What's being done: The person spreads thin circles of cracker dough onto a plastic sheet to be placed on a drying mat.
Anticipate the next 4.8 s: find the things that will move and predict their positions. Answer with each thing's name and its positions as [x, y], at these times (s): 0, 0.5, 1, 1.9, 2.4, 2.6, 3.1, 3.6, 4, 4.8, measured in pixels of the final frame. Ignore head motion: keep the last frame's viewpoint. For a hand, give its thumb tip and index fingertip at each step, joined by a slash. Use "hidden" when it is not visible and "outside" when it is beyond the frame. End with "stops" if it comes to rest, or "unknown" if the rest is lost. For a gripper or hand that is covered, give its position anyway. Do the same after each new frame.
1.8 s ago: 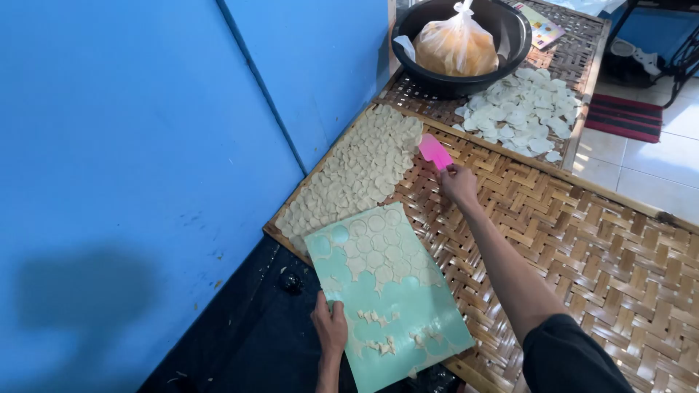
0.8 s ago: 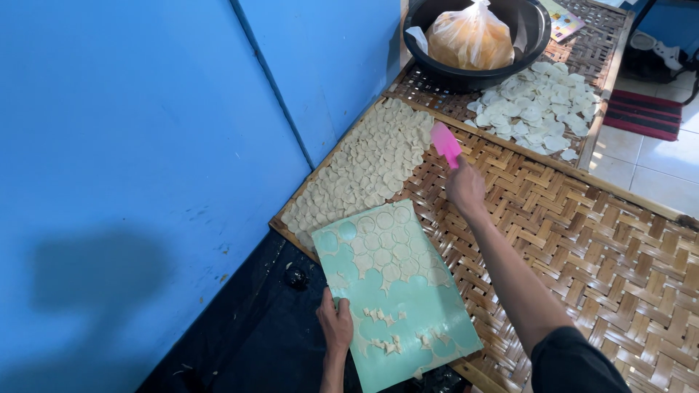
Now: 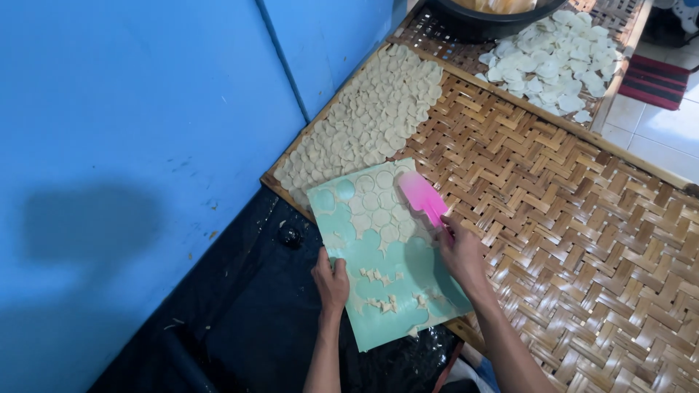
pink spatula: [426, 201] [417, 202] [412, 201] [404, 196] [401, 197] [415, 188] [451, 124] [455, 121] [428, 187] [418, 187]
thin dough circle: [384, 179] [384, 179] [384, 179] [384, 179] [373, 177] [388, 164] [431, 104] stops
right hand: [440, 230]/[442, 218] [430, 229]/[432, 219] [424, 226]/[425, 215] [417, 221]/[419, 209] [419, 222]/[414, 214] [432, 214]/[425, 210] [457, 148]/[455, 145] [465, 147]/[467, 129] [440, 217]/[443, 202] [430, 212]/[433, 200]

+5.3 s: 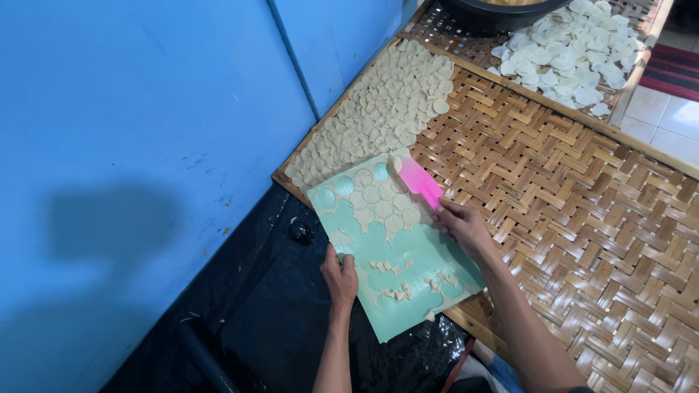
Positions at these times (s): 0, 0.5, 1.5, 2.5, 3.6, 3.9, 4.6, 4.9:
pink spatula: [422, 183] [443, 168] [481, 75] [406, 190] [388, 191] [390, 196] [431, 180] [446, 179]
thin dough circle: [396, 164] [419, 146] [455, 67] stops
thin dough circle: [364, 178] [364, 178] [364, 178] [364, 178] [362, 178] [361, 179] [411, 157] [430, 153]
right hand: [439, 209]/[434, 202] [460, 197]/[454, 192] [485, 98]/[489, 88] [429, 219]/[425, 202] [407, 218]/[407, 204] [413, 220]/[407, 213] [439, 211]/[436, 202] [450, 208]/[448, 200]

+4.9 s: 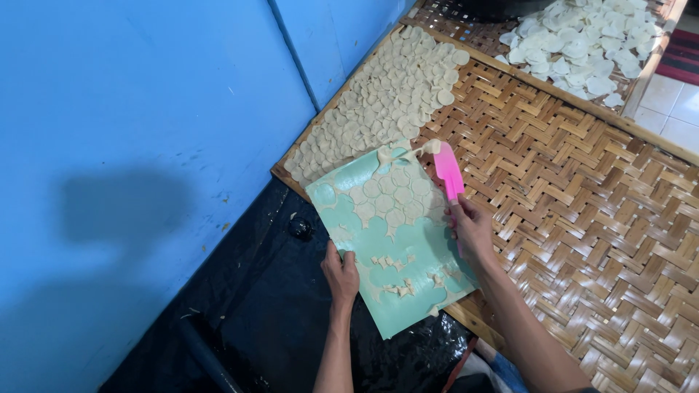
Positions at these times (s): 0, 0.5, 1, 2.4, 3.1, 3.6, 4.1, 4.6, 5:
pink spatula: [449, 172] [449, 159] [474, 78] [398, 205] [386, 204] [384, 201] [413, 177] [434, 154] [440, 147]
thin dough circle: [433, 146] [425, 135] [452, 61] hidden hidden hidden hidden hidden hidden
thin dough circle: [371, 188] [371, 188] [371, 188] hidden hidden [355, 185] [391, 151] [408, 138] [410, 149]
right hand: [453, 203]/[452, 194] [456, 190]/[451, 192] [479, 102]/[485, 94] [420, 233]/[419, 217] [408, 231]/[405, 217] [407, 228]/[402, 219] [429, 208]/[424, 200] [449, 177]/[450, 169] [454, 176]/[457, 155]

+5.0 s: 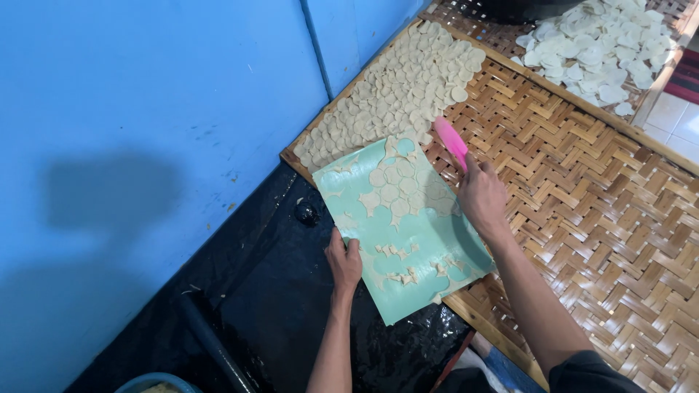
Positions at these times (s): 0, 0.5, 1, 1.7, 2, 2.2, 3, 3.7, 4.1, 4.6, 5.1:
green plastic sheet: [402, 227] [391, 252] [371, 297] [375, 297] [374, 298] [371, 298] [378, 301] stops
pink spatula: [453, 144] [470, 190] [402, 269] [397, 292] [398, 291] [403, 284] [392, 279] [385, 295] [372, 308] [369, 280] [380, 288]
thin dough circle: [369, 201] [369, 201] [369, 201] [369, 201] [369, 201] [369, 201] [369, 201] [346, 281] stops
left hand: [351, 237]/[351, 230] [343, 265]/[343, 251] [327, 321]/[325, 308] [325, 323]/[326, 309] [326, 322]/[326, 303] [328, 324]/[326, 298] [336, 326]/[332, 301] stops
right hand: [464, 174]/[469, 153] [481, 229]/[487, 214] [431, 302]/[429, 284] [423, 330]/[422, 309] [424, 328]/[423, 307] [431, 324]/[428, 302] [421, 313]/[416, 292] [423, 325]/[415, 305] [411, 331]/[402, 312] [401, 313]/[394, 291] [414, 324]/[409, 301]

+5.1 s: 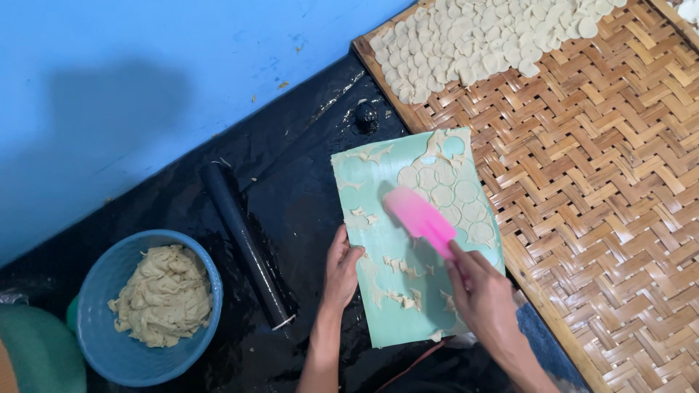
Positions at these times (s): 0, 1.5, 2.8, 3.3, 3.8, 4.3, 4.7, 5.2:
green plastic sheet: [421, 236] [421, 242] [368, 227] stops
pink spatula: [424, 221] [451, 107] [410, 210] [411, 214] [395, 223] [409, 239] [414, 216] [401, 216]
thin dough circle: [390, 201] [415, 99] stops
left hand: [363, 247]/[365, 223] [360, 248]/[362, 221] [309, 240]/[306, 215] stops
right hand: [450, 265]/[450, 242] [472, 130]/[476, 122] [440, 244]/[439, 225] [442, 246]/[442, 226] [427, 258]/[424, 239] [445, 268]/[441, 251] [439, 251]/[440, 234] [429, 248]/[428, 232]

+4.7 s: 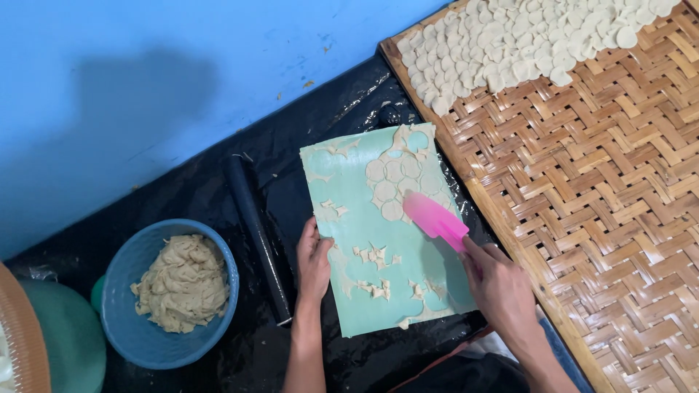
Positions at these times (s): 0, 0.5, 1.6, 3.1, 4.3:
pink spatula: [437, 221] [424, 221] [481, 122] [411, 238] [420, 198]
thin dough circle: [392, 211] [391, 210] [454, 104] stops
right hand: [461, 257]/[463, 240] [450, 254]/[450, 238] [493, 152]/[498, 138] [445, 272]/[437, 252] [443, 233]/[442, 217]

